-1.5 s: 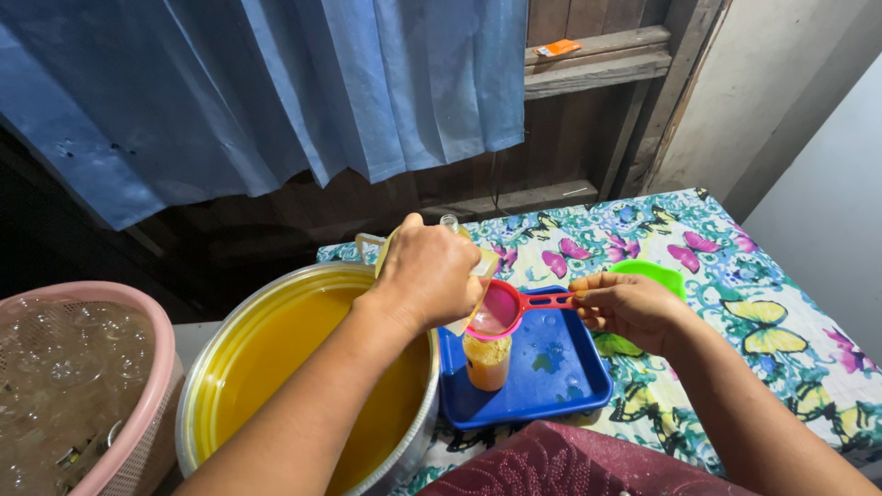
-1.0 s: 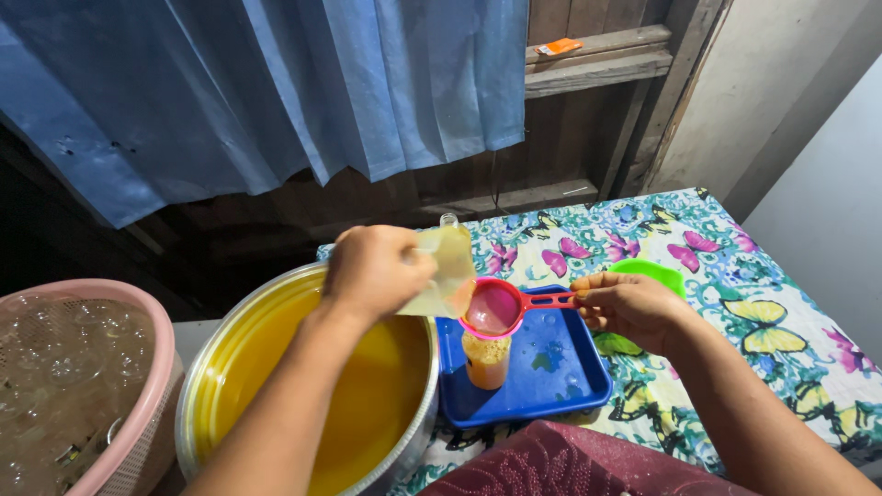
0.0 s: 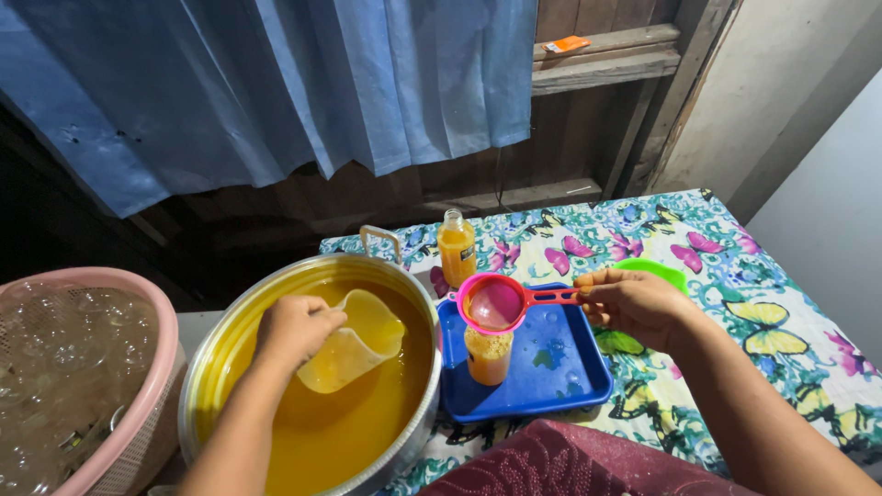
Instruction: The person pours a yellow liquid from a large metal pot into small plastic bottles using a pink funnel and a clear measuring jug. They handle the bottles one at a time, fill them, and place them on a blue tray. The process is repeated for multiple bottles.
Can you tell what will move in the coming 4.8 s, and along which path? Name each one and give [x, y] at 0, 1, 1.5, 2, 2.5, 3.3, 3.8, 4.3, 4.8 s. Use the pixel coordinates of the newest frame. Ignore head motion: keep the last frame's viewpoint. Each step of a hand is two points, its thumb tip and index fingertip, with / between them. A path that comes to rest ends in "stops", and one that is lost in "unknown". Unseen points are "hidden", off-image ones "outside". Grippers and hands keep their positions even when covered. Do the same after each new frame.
clear plastic measuring jug: [351, 342] [446, 274] [450, 275] [451, 276] [449, 275] [423, 271] stops
red handled strainer: [503, 302] [505, 301] [505, 301] [506, 301] [506, 302] [506, 302] [494, 305] [571, 257] [555, 355]
pink funnel: [491, 314] [491, 314] [491, 314] [491, 314] [491, 314] [491, 314] [488, 315] [552, 261] [546, 352]
left hand: [342, 317]/[335, 326] [434, 252]/[431, 251] [441, 258]/[436, 257] [445, 257]/[436, 262] [438, 253]/[433, 250] [405, 248]/[398, 255] [395, 253]/[390, 261] [394, 246]/[384, 264] [396, 252]/[386, 269]
right hand: [588, 291]/[578, 287] [586, 288]/[576, 285] [585, 288]/[577, 286] [586, 287]/[576, 286] [587, 288]/[577, 286] [574, 281]/[574, 283] [506, 282]/[500, 269] [581, 252]/[579, 241] [575, 345]/[571, 335]

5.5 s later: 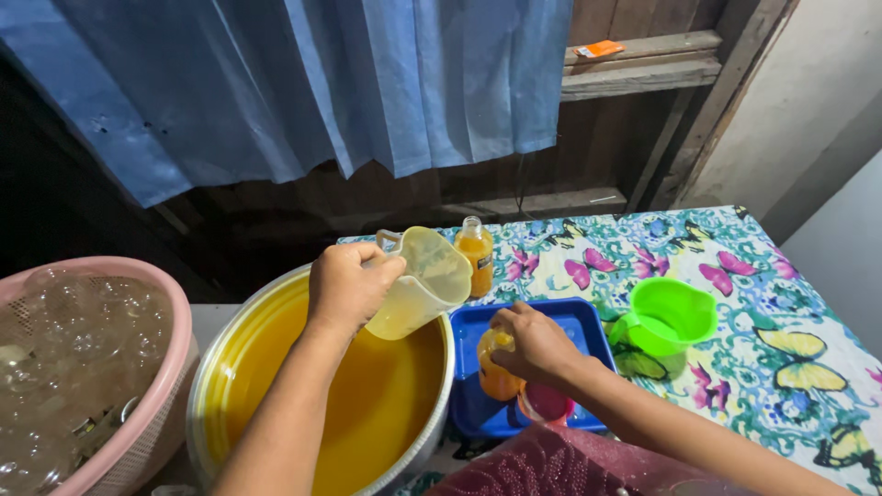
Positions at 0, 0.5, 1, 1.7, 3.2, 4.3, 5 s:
clear plastic measuring jug: [419, 284] [421, 248] [430, 222] [431, 222] [381, 372] [381, 379] [425, 300]
small plastic bottle of yellow juice: [499, 364] [515, 291] [518, 252] [504, 249] stops
left hand: [399, 263]/[385, 274] [395, 245]/[383, 253] [404, 238]/[395, 249] [404, 236]/[400, 251] [383, 350]/[381, 373] [268, 336]/[269, 349] [293, 306]/[295, 319]
right hand: [495, 357]/[493, 323] [514, 265]/[524, 245] [515, 235]/[525, 216] [490, 224]/[498, 210] [442, 373]/[439, 346] [414, 351]/[404, 335] [467, 267]/[460, 250]

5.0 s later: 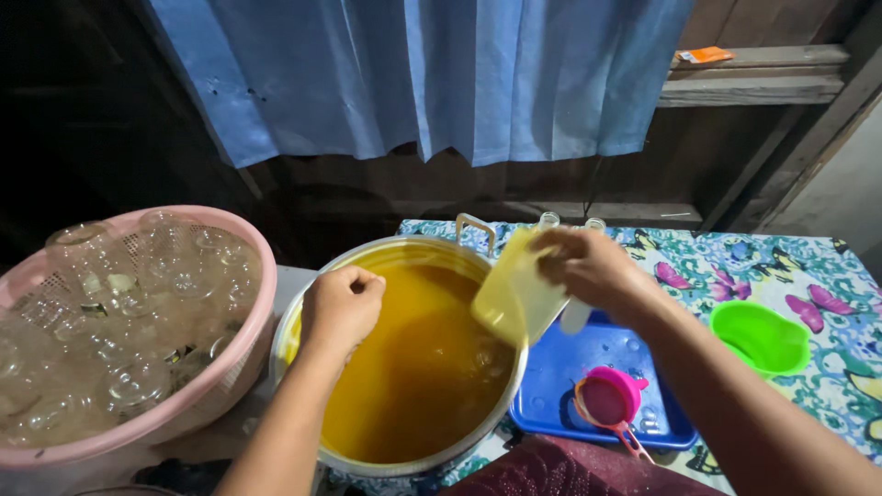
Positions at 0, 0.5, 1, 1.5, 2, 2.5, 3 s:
clear plastic measuring jug: [524, 289] [557, 323] [512, 304] [512, 304] [512, 304] [512, 304] hidden
pink basket of empty bottles: [127, 338] [127, 338] [127, 338] [155, 347] [160, 353] [171, 338] [293, 194]
left hand: [380, 278]/[379, 291] [366, 283]/[363, 292] [275, 273]/[277, 278] outside outside outside [148, 217]/[147, 234]
right hand: [547, 264]/[540, 246] [548, 335]/[545, 337] [455, 245]/[459, 243] [291, 309]/[313, 298] [279, 319]/[279, 322] [291, 306]/[297, 307] [401, 186]/[402, 187]

